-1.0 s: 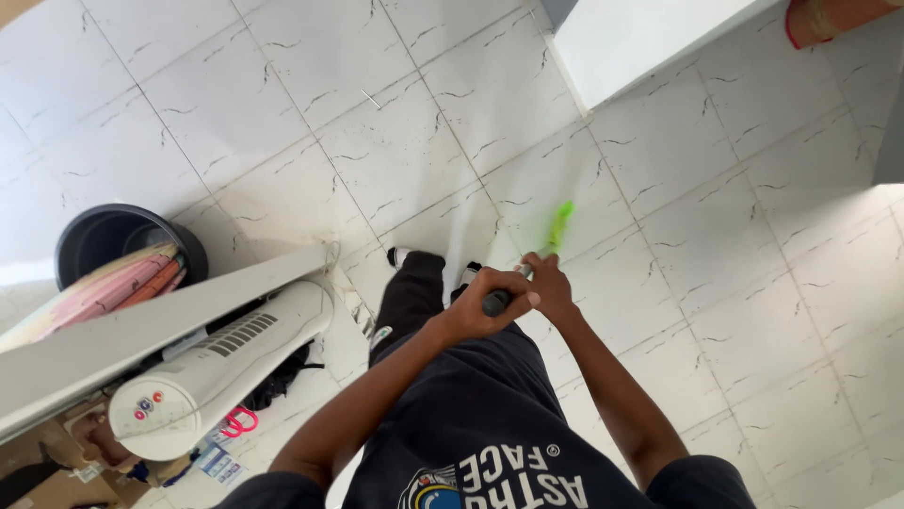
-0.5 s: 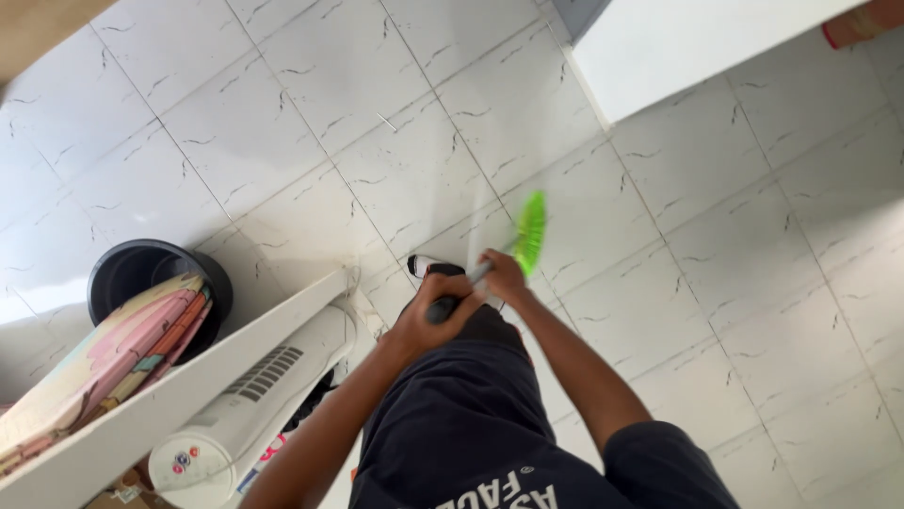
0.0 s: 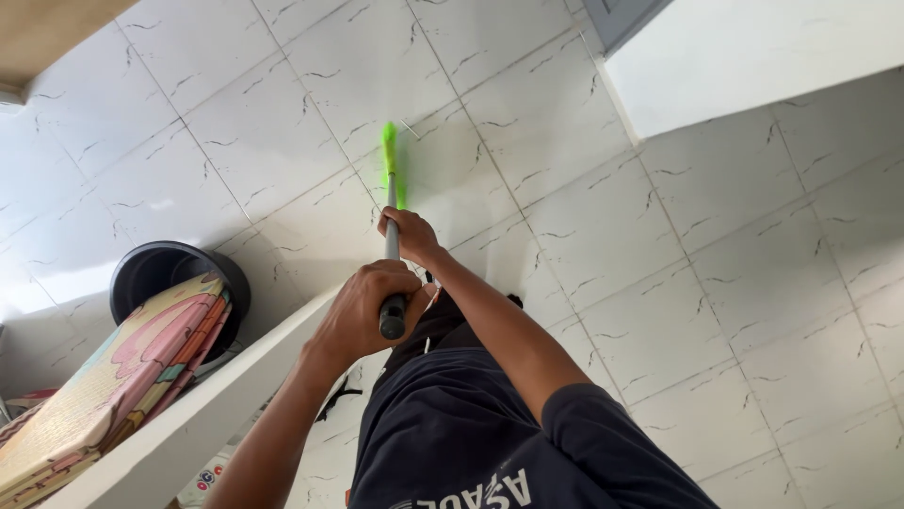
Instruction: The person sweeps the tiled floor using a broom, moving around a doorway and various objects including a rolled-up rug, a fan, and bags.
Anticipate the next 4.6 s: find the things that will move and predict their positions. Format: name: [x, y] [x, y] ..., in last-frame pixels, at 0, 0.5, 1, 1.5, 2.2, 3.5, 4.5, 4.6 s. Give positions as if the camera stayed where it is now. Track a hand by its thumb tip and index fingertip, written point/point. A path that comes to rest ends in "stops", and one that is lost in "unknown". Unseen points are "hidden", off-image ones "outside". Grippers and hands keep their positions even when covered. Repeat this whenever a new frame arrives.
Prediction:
green broom with grey handle: [391, 226] [498, 256] [434, 228] [357, 210] [590, 131] [542, 70] outside outside
left hand: [432, 295]/[402, 310] [468, 298]/[448, 312] [430, 280]/[411, 270] [364, 273]/[337, 290] [613, 146]/[590, 167] [589, 67]/[542, 98] outside outside
right hand: [388, 229]/[387, 234] [500, 270]/[496, 261] [447, 236]/[439, 232] [354, 219]/[363, 223] [572, 156]/[575, 155] [516, 120]/[527, 115] [398, 76]/[396, 79] [396, 64]/[395, 68]

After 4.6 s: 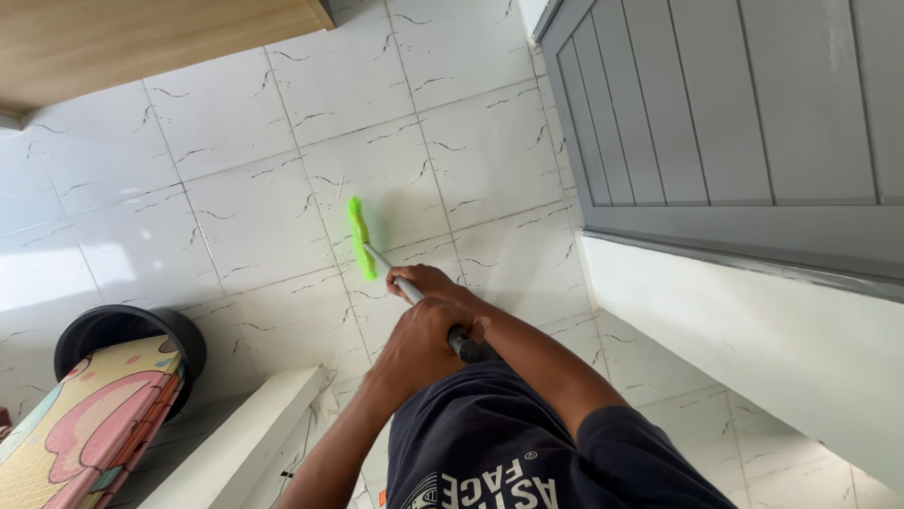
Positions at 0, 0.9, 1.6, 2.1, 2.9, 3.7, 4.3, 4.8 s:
green broom with grey handle: [397, 280] [575, 151] [485, 185] [490, 144] [533, 11] [436, 7] [435, 27] [366, 10]
left hand: [482, 327]/[457, 346] [617, 164]/[594, 183] [577, 183]/[566, 200] [604, 141]/[585, 169] outside outside outside outside
right hand: [394, 292]/[393, 291] [559, 179]/[554, 173] [464, 210]/[468, 215] [468, 171]/[469, 177] [530, 60]/[528, 58] [447, 73]/[444, 73] [439, 77]/[446, 82] [383, 65]/[383, 70]

